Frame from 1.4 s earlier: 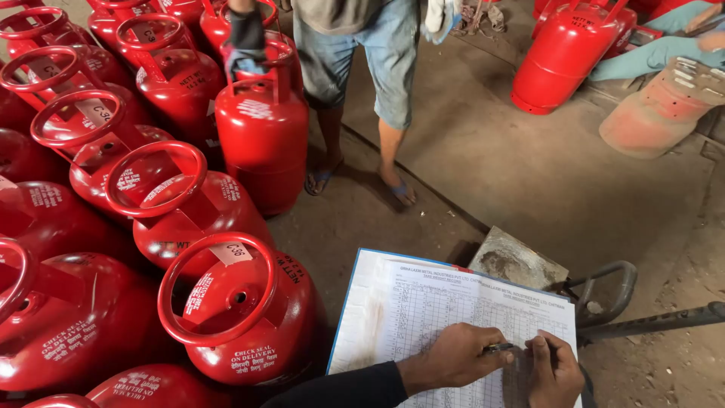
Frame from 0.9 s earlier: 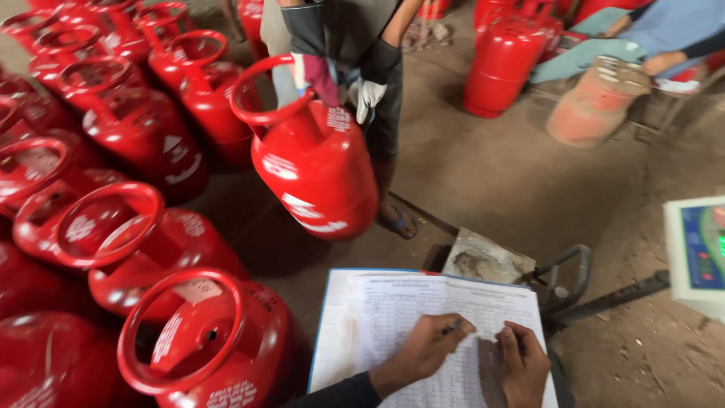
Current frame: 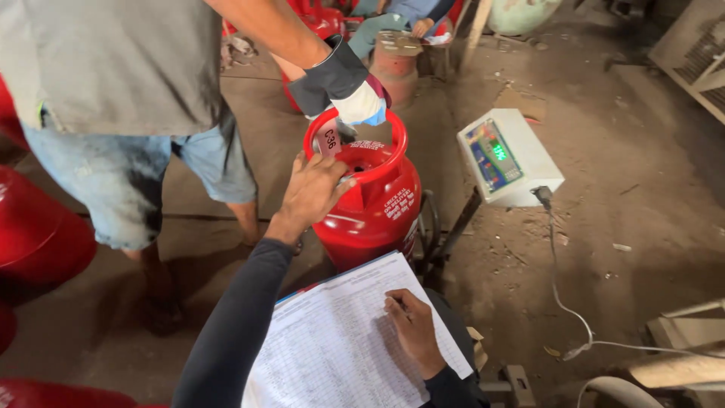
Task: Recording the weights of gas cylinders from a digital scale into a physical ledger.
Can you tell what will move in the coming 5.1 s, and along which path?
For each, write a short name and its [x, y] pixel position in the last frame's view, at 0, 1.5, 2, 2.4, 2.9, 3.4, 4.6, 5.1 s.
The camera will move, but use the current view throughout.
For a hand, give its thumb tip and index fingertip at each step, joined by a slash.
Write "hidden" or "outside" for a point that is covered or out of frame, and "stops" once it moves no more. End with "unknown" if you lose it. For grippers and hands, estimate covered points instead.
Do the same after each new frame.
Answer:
black pen: [349, 176] [320, 321] [333, 333] [340, 331] [341, 327] [340, 352] [448, 354] [410, 371]
open ledger with blue cover: [351, 346] [339, 345] [366, 326] [349, 331] [338, 331] [321, 359] [323, 354] [332, 351]
small white chalk piece: hidden hidden [404, 224] [401, 180] [404, 190] hidden hidden hidden
left hand: [352, 183]/[345, 170] [333, 310]/[346, 314] [350, 318]/[352, 326] [356, 322]/[360, 326] [356, 318]/[362, 323] [322, 324]/[344, 311] [280, 379]/[262, 355] [355, 357]/[340, 303]
right hand: [386, 300]/[384, 300] [388, 307]/[381, 296] [403, 229]/[403, 228] [401, 181]/[399, 178] [403, 193]/[404, 193] [335, 354]/[322, 338] [417, 337]/[430, 329] [394, 364]/[389, 352]

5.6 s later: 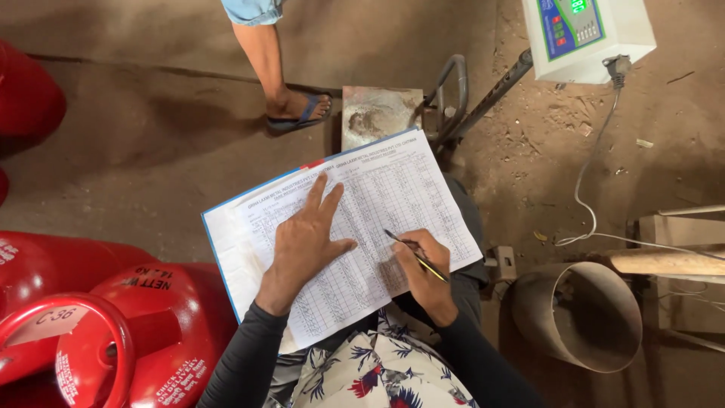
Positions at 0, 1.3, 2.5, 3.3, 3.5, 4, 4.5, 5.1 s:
black pen: [417, 255] [396, 242] [437, 275] [420, 271] [381, 259] [332, 236] [230, 147] [378, 25]
open ledger with blue cover: [343, 238] [338, 234] [343, 247] [343, 240] [334, 240] [342, 244] [350, 241] [361, 237]
left hand: [355, 249]/[337, 187] [353, 247]/[338, 193] [279, 244]/[247, 213] [276, 237]/[233, 208] [336, 237]/[351, 226] [348, 230]/[366, 227] [241, 123]/[232, 118] [391, 25]/[381, 5]
right hand: [397, 246]/[398, 243] [382, 229]/[385, 236] [420, 270]/[441, 240] [402, 263]/[395, 236] [363, 251]/[360, 231] [401, 213]/[401, 204] [414, 207]/[410, 203] [410, 213]/[405, 212]

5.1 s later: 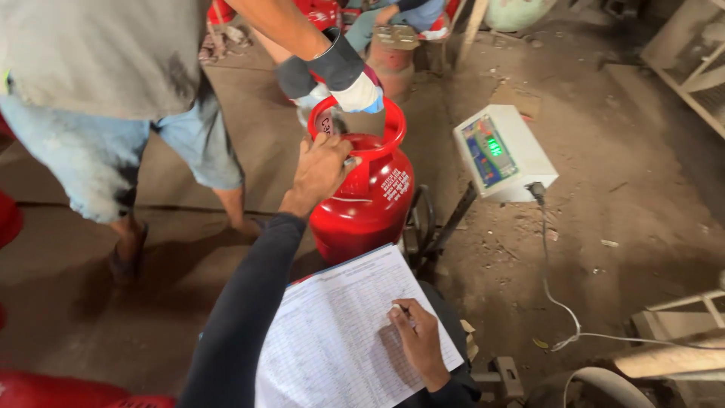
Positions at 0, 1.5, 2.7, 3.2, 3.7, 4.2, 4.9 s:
black pen: [348, 163] [309, 313] [332, 321] [319, 304] [400, 324] [398, 292] [394, 291]
open ledger with blue cover: [351, 338] [332, 328] [334, 324] [314, 352] [313, 353] [318, 345] [317, 342]
small white chalk piece: [398, 306] [396, 307] [390, 185] hidden hidden hidden hidden
left hand: [357, 162]/[348, 150] [324, 301]/[341, 309] [352, 311]/[356, 322] [330, 296]/[348, 292] [371, 341]/[366, 324] [369, 335]/[353, 310] [369, 339]/[353, 312]
right hand: [392, 308]/[390, 308] [397, 310]/[390, 299] [391, 191]/[393, 193] [353, 255]/[352, 250] [384, 329]/[387, 325] [384, 284]/[385, 288] [385, 282]/[386, 288]

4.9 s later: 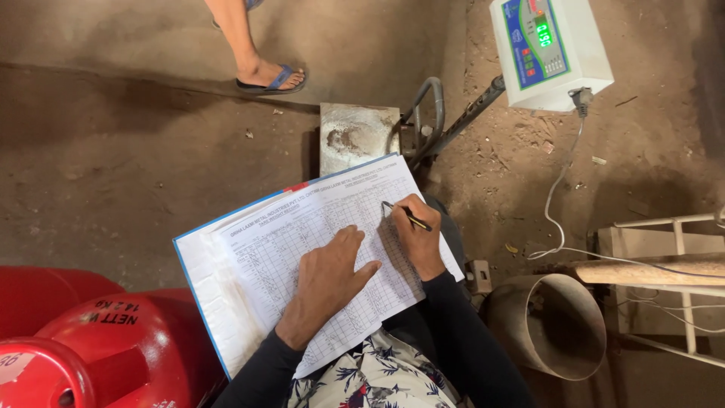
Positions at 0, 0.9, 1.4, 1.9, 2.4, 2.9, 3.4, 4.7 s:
black pen: [408, 216] [421, 214] [360, 242] [366, 217] [377, 228] [376, 229] [312, 207] [412, 40]
open ledger with blue cover: [317, 263] [321, 264] [327, 268] [323, 213] [318, 218] [320, 231] [330, 261] [355, 261]
left hand: [377, 267]/[361, 236] [378, 263]/[363, 233] [370, 218]/[374, 216] [372, 218]/[370, 213] [388, 238]/[381, 226] [388, 237]/[380, 230] [328, 201]/[326, 190] [420, 41]/[396, 26]
right hand: [398, 206]/[399, 212] [409, 202]/[407, 207] [369, 255]/[366, 225] [411, 158]/[411, 159] [405, 173]/[406, 168] [402, 181]/[404, 179] [391, 204]/[392, 198] [392, 216]/[389, 213]

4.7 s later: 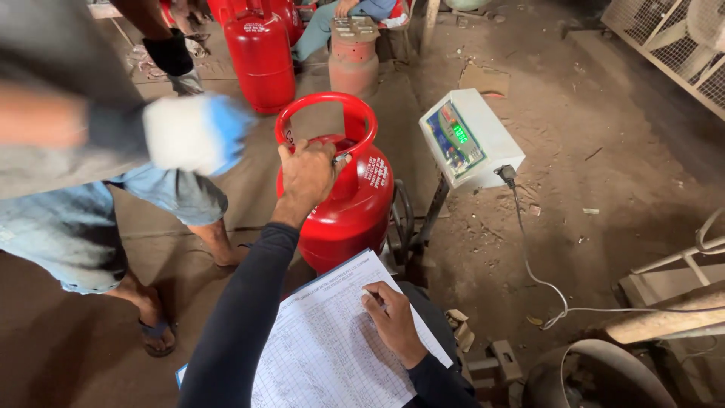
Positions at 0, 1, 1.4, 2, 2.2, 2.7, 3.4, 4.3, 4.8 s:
black pen: [341, 160] [304, 332] [317, 338] [320, 330] [320, 330] [312, 344] [376, 338] [360, 348] [361, 349]
open ledger with blue cover: [340, 346] [334, 328] [351, 318] [327, 328] [321, 330] [310, 371] [312, 359] [315, 351] [315, 351]
small white chalk piece: hidden [380, 288] [380, 216] [367, 173] [374, 183] hidden hidden hidden hidden
left hand: [345, 159]/[328, 154] [318, 316]/[330, 320] [329, 319]/[331, 324] [336, 319]/[338, 320] [334, 318]/[336, 321] [298, 319]/[321, 299] [333, 330]/[324, 305] [320, 337]/[311, 299] [318, 337]/[310, 297]
right hand: [362, 295]/[363, 294] [379, 287]/[377, 276] [382, 219]/[382, 215] [368, 180]/[370, 180] [376, 185]/[376, 185] [325, 333]/[317, 324] [370, 336]/[361, 325] [338, 342]/[339, 344] [339, 341]/[341, 346]

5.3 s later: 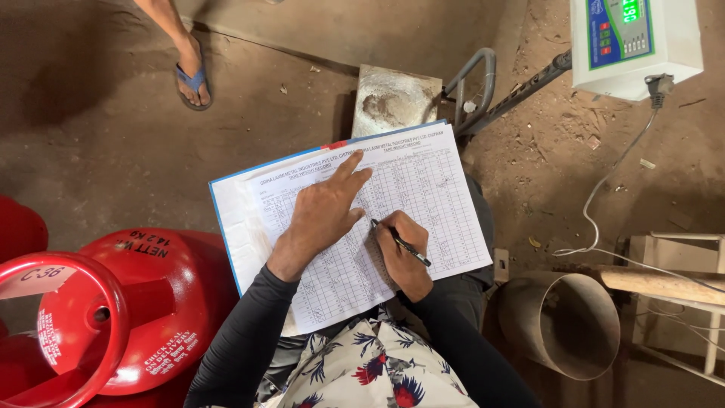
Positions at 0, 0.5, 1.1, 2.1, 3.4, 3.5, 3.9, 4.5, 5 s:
black pen: [401, 243] [406, 239] [378, 211] [389, 202] outside outside outside [446, 2] [336, 186]
open ledger with blue cover: [351, 227] [354, 226] [359, 229] [356, 235] [363, 219] [363, 218] [369, 218] [366, 226] [372, 207]
left hand: [362, 215]/[367, 172] [362, 214]/[369, 171] [392, 189]/[401, 184] [407, 203]/[403, 200] outside outside outside [474, 5]/outside [355, 175]/[365, 181]
right hand: [381, 225]/[382, 232] [386, 222]/[387, 230] [389, 219]/[394, 190] [422, 178]/[421, 174] [414, 188]/[411, 192] [414, 189]/[412, 192] [415, 191]/[410, 192] [417, 194]/[412, 183] [427, 198]/[420, 187]

